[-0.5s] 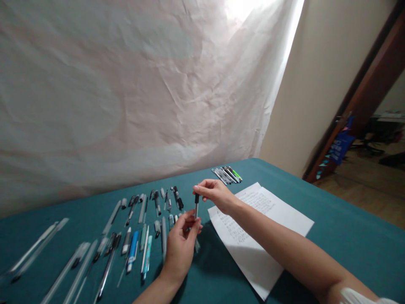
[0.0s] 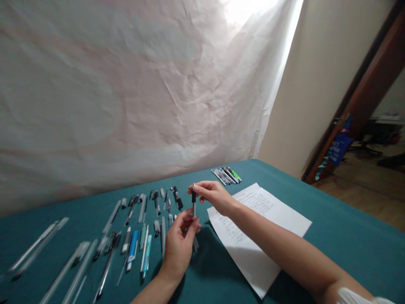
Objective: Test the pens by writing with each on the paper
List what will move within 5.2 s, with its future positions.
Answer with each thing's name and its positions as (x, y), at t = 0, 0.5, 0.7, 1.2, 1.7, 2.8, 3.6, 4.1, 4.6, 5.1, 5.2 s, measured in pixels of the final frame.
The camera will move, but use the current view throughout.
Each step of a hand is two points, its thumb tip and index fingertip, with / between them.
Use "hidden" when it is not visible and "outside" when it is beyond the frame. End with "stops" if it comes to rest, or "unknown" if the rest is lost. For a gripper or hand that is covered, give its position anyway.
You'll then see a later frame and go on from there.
clear pen with black grip: (194, 210) (201, 211) (225, 209) (259, 231) (260, 233) (263, 233) (250, 238) (211, 178) (209, 178) (207, 183) (207, 183)
left hand: (198, 221)/(195, 211) (204, 225)/(201, 214) (218, 244)/(222, 228) (241, 288)/(248, 267) (240, 286)/(246, 268) (239, 286)/(244, 268) (232, 279)/(234, 262) (227, 282)/(223, 266) (222, 273)/(216, 263) (215, 266)/(214, 256) (215, 265)/(214, 256)
right hand: (195, 188)/(190, 191) (204, 205)/(193, 199) (219, 206)/(211, 201) (244, 240)/(246, 244) (245, 240)/(249, 244) (247, 241)/(251, 246) (231, 231)/(226, 229) (211, 179)/(205, 177) (212, 177)/(204, 176) (179, 195)/(180, 190) (174, 200)/(176, 193)

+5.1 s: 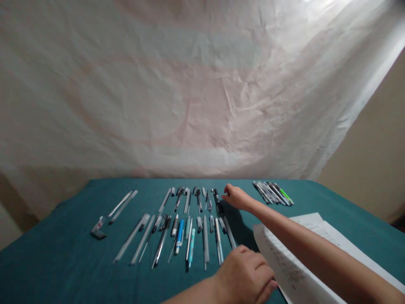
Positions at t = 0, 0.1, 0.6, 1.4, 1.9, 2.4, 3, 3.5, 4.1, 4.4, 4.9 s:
black retractable pen barrel: (218, 201) (218, 201) (221, 199) (229, 219) (233, 220) (235, 220) stops
thin black ink refill: (215, 199) (215, 199) (215, 199) (215, 199) (225, 199) (232, 181) (233, 199) hidden hidden hidden hidden
small pen spring: hidden hidden hidden hidden hidden hidden hidden (211, 191) (228, 183) (233, 191) (234, 196)
left hand: (276, 290)/(271, 278) (276, 289)/(271, 277) (268, 273)/(270, 262) (233, 229)/(226, 213) (236, 231)/(228, 214) (239, 233)/(234, 216) (239, 235)/(233, 216) (237, 233)/(232, 215) (238, 235)/(233, 216) (239, 234)/(235, 217) (241, 235)/(236, 218)
right hand: (226, 197)/(226, 191) (221, 200)/(222, 193) (222, 201)/(223, 196) (220, 192)/(224, 196) (221, 196)/(222, 197) (232, 174)/(230, 175) (227, 181)/(224, 188) (213, 194)/(212, 197) (228, 185)/(223, 180) (236, 189)/(230, 186) (236, 194)/(228, 191)

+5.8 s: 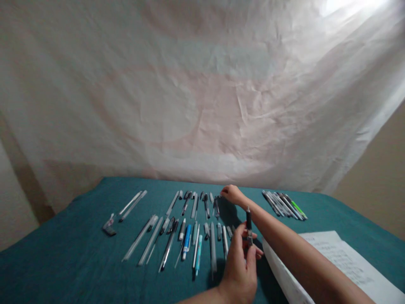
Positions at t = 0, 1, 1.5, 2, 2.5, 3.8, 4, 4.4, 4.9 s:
black retractable pen barrel: (249, 231) (260, 238) (266, 240) (273, 245) (271, 246) (270, 243) (268, 241) (270, 244) (271, 243)
small silver pen tip cone: (220, 196) (280, 207) (287, 214) (290, 226) (291, 231) (289, 229) (284, 224) (289, 229) (292, 228)
left hand: (253, 248)/(248, 226) (263, 252)/(259, 231) (269, 254)/(266, 233) (274, 257)/(275, 239) (271, 257)/(278, 239) (268, 254)/(275, 236) (266, 251)/(272, 232) (267, 254)/(274, 235) (269, 253)/(275, 235)
right hand: (223, 194)/(222, 196) (286, 212)/(278, 206) (289, 217)/(284, 212) (290, 228)/(281, 223) (289, 230)/(290, 235) (283, 223)/(292, 237) (288, 229)/(279, 223) (290, 231)/(287, 234) (294, 236)/(282, 226)

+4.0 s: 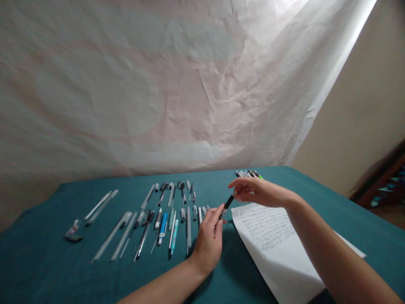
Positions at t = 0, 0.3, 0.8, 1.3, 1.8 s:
right hand: (236, 198)/(232, 195) (238, 199)/(238, 202) (239, 202)/(234, 197) (238, 200)/(233, 201) (235, 199)/(231, 196)

